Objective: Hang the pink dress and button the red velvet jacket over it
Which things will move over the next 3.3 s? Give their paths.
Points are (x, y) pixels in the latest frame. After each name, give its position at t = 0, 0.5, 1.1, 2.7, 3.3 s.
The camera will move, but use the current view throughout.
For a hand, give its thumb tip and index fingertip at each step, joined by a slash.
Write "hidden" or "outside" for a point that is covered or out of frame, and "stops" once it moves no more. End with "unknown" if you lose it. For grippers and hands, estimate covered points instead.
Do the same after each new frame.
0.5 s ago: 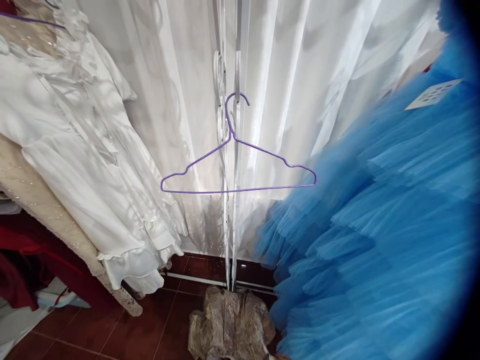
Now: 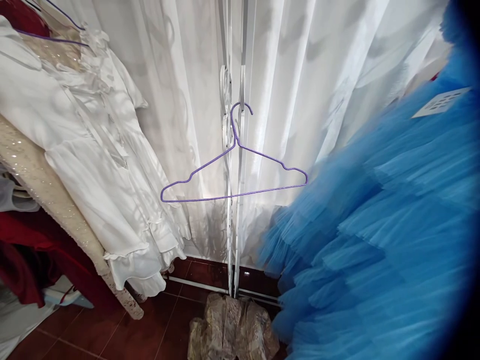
pink brocade dress: hidden (230, 318) (203, 268) (242, 258) (248, 254)

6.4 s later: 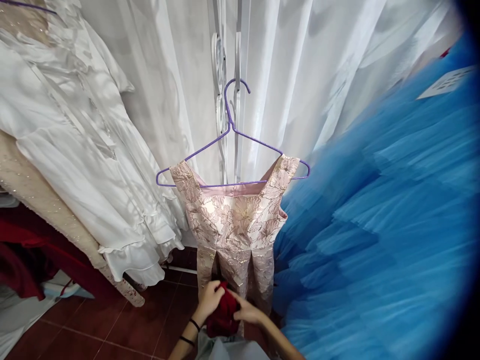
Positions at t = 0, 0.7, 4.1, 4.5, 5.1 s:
red velvet jacket: (223, 312) (240, 246) (171, 204) (200, 212) (198, 213)
left hand: (230, 286)/(224, 294) (231, 256)/(221, 237) (174, 168)/(169, 167) (183, 172)/(181, 175) (183, 177)/(180, 178)
right hand: (227, 320)/(218, 292) (256, 212)/(253, 205) unknown

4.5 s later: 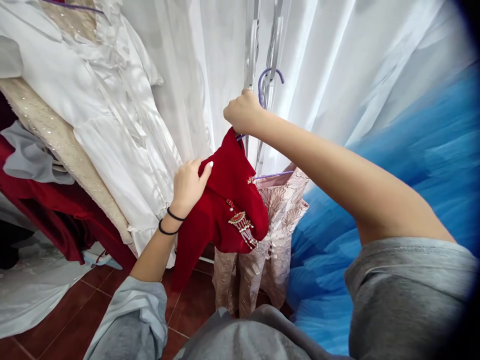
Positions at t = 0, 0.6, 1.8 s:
left hand: (211, 161)/(208, 164) (210, 166)/(206, 168) (195, 169)/(195, 164)

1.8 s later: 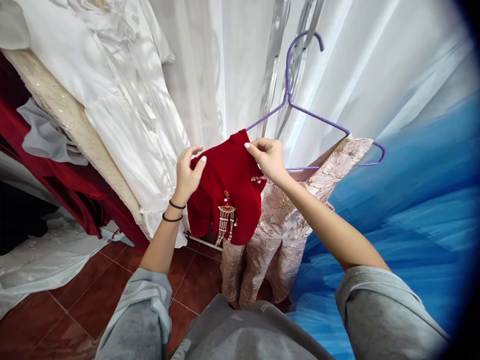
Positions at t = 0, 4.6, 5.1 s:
pink brocade dress: (281, 220) (281, 220) (294, 233)
red velvet jacket: (225, 188) (237, 184) (235, 174)
left hand: (207, 156)/(206, 151) (236, 137)/(232, 143) (345, 166)/(333, 167)
right hand: (243, 140)/(250, 153) (377, 154)/(374, 157) (357, 189)/(347, 178)

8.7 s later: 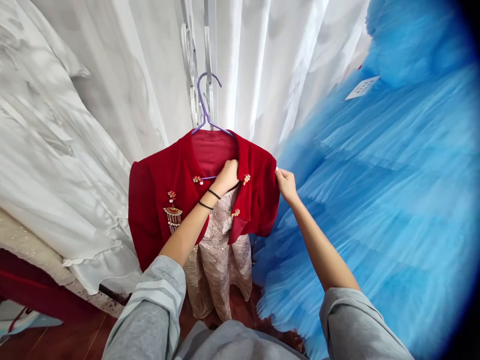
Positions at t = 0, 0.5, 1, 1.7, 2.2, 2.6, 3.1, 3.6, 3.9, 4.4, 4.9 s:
pink brocade dress: (217, 240) (220, 239) (220, 239) (220, 239) (220, 239) (220, 239) (215, 238) (216, 236) (216, 227) (217, 235) (219, 229)
red velvet jacket: (199, 185) (203, 190) (205, 189) (210, 174) (212, 170) (213, 178) (210, 171) (212, 170) (210, 163) (210, 168) (211, 162)
left hand: (242, 172)/(241, 174) (175, 140)/(180, 143) (166, 154)/(168, 153) (205, 204)/(197, 199) (172, 216)/(172, 232) (209, 204)/(210, 207) (188, 201)/(188, 198) (187, 188)/(188, 191) (185, 177)/(185, 178) (185, 189)/(190, 191) (187, 170)/(191, 177)
right hand: (276, 164)/(281, 178) (241, 150)/(242, 134) (233, 138)/(230, 126) (249, 206)/(245, 200) (284, 207)/(278, 218) (289, 204)/(281, 207) (232, 195)/(226, 184) (230, 180)/(228, 183) (236, 169)/(232, 172) (235, 183)/(231, 184) (236, 170)/(231, 170)

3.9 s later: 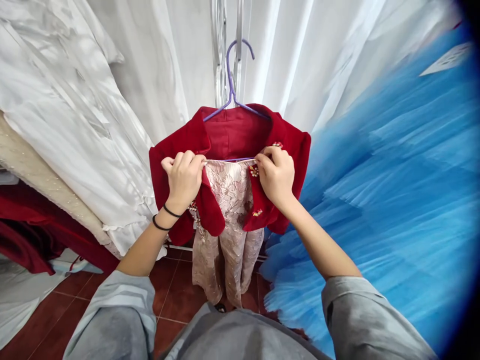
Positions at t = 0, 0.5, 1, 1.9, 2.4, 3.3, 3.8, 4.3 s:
pink brocade dress: (231, 215) (232, 223) (234, 217) (238, 261) stops
red velvet jacket: (231, 150) (230, 155) (232, 148) (232, 156) (233, 172) (235, 172) (231, 174) (231, 175)
left hand: (204, 162)/(204, 164) (203, 174)/(208, 177) (206, 155)/(210, 163) (197, 178)/(192, 171) (232, 164)/(225, 172) (219, 186)/(221, 180) (205, 172)/(200, 173) (195, 183)/(192, 175)
right hand: (258, 158)/(253, 161) (255, 174)/(251, 174) (258, 159)/(252, 159) (278, 199)/(276, 192) (249, 207)/(242, 200) (230, 231)/(227, 222) (269, 227)/(269, 229) (269, 224)/(274, 225)

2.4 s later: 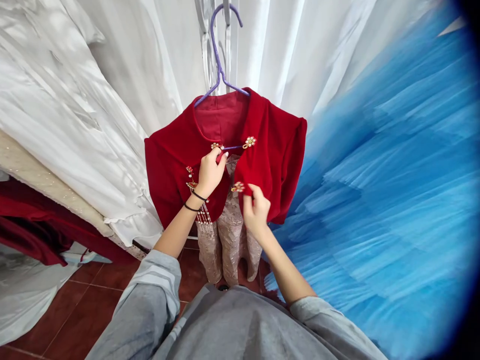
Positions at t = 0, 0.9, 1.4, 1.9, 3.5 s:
pink brocade dress: (229, 235) (229, 235) (229, 235) (229, 235) (229, 214)
left hand: (228, 152)/(221, 161) (215, 176)/(217, 169) (199, 162)/(195, 163) (190, 173)/(187, 165) (187, 197)/(194, 204)
right hand: (245, 196)/(239, 189) (228, 220)/(226, 211) (268, 214)/(268, 217) (267, 211)/(273, 213) unknown

